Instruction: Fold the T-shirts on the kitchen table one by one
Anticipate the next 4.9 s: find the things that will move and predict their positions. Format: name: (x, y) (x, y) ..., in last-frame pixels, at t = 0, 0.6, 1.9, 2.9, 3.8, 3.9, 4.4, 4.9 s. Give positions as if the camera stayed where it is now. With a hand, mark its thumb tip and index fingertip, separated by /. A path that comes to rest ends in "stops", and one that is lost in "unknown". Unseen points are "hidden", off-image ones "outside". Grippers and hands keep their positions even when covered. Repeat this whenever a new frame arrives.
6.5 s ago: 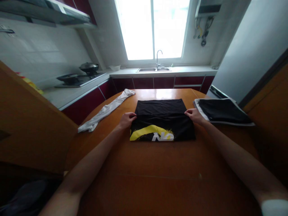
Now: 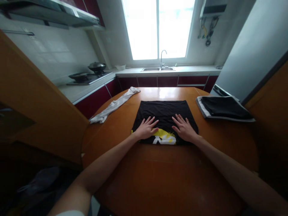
black T-shirt with yellow and white print: (165, 122) (165, 121) (165, 122) (165, 144) (163, 136) (163, 136) (163, 134) (162, 134)
left hand: (158, 128)/(159, 121) (162, 133)/(163, 124) (132, 142)/(136, 141) (114, 146)/(117, 146) (135, 122)/(136, 123) (135, 123)/(136, 123) (135, 121)/(136, 122) (151, 125)/(152, 117)
right hand: (173, 126)/(172, 118) (170, 130)/(169, 121) (199, 144)/(194, 141) (223, 147)/(221, 147) (184, 116)/(183, 118) (183, 117)/(183, 118) (184, 116)/(183, 117) (173, 120)/(172, 115)

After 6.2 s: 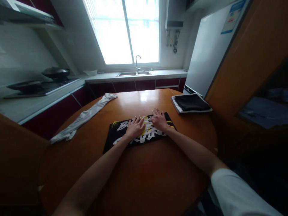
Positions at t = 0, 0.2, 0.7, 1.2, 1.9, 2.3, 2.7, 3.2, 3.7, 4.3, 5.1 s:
left hand: (145, 124)/(143, 118) (145, 124)/(144, 118) (127, 121)/(122, 119) (144, 131)/(144, 124) (117, 126)/(117, 122) (113, 136)/(105, 141) (116, 135)/(108, 138) (113, 134)/(109, 138) (113, 135)/(109, 138) (114, 135)/(109, 136) (117, 129)/(114, 126)
right hand: (152, 117)/(153, 110) (147, 122)/(149, 116) (157, 117)/(161, 113) (146, 131)/(146, 124) (154, 122)/(155, 117) (149, 124)/(149, 118) (144, 129)/(143, 123) (143, 131)/(143, 127) (136, 126)/(139, 120) (132, 132)/(132, 128) (127, 132)/(124, 132)

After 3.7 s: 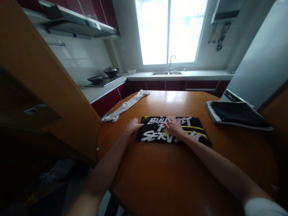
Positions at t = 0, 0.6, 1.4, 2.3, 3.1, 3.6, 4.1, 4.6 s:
black T-shirt with yellow and white print: (172, 130) (172, 129) (174, 129) (181, 128) (192, 125) (195, 127) (191, 128) (191, 129)
left hand: (144, 125)/(140, 127) (144, 125)/(141, 126) (149, 121)/(146, 117) (157, 127)/(158, 114) (170, 134)/(176, 130) (174, 141)/(182, 134) (175, 142)/(181, 135) (175, 144)/(181, 136)
right hand: (164, 123)/(167, 118) (160, 127)/(160, 124) (156, 126)/(153, 125) (162, 122)/(160, 124) (196, 115)/(195, 116) (201, 121)/(201, 122) (202, 124)/(200, 122) (188, 121)/(191, 114)

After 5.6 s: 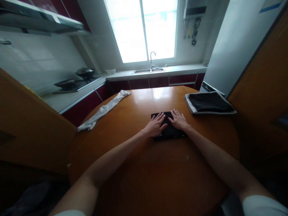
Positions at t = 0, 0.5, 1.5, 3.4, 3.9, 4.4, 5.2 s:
black T-shirt with yellow and white print: (169, 125) (168, 125) (168, 125) (213, 82) hidden hidden (204, 100)
left hand: (166, 124)/(165, 115) (158, 129)/(159, 121) (162, 133)/(167, 127) (161, 134)/(167, 128) stops
right hand: (168, 118)/(171, 111) (169, 118)/(171, 111) (183, 112)/(183, 113) (218, 63)/(215, 67) unknown

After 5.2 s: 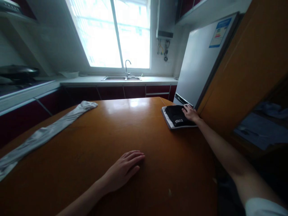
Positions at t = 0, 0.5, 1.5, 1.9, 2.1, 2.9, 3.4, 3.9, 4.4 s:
black T-shirt with yellow and white print: (180, 115) (177, 131) stops
white T-shirt: (49, 132) (49, 132) (49, 132) (50, 137) (60, 136) (105, 138) (108, 133) (120, 132) (122, 132)
left hand: (138, 167)/(145, 157) (140, 171)/(147, 164) (116, 147)/(120, 144) (39, 156)/(39, 149) (48, 152)/(54, 146) (114, 145)/(120, 138) (97, 139)/(102, 138) (123, 154)/(127, 152) (114, 148)/(119, 146)
right hand: (183, 109)/(184, 106) (159, 116)/(157, 111) (141, 134)/(142, 130) (141, 134)/(142, 130) (141, 134)/(142, 130) (137, 135)/(135, 131) (127, 143)/(127, 146) (146, 126)/(144, 125) (132, 147)/(127, 147)

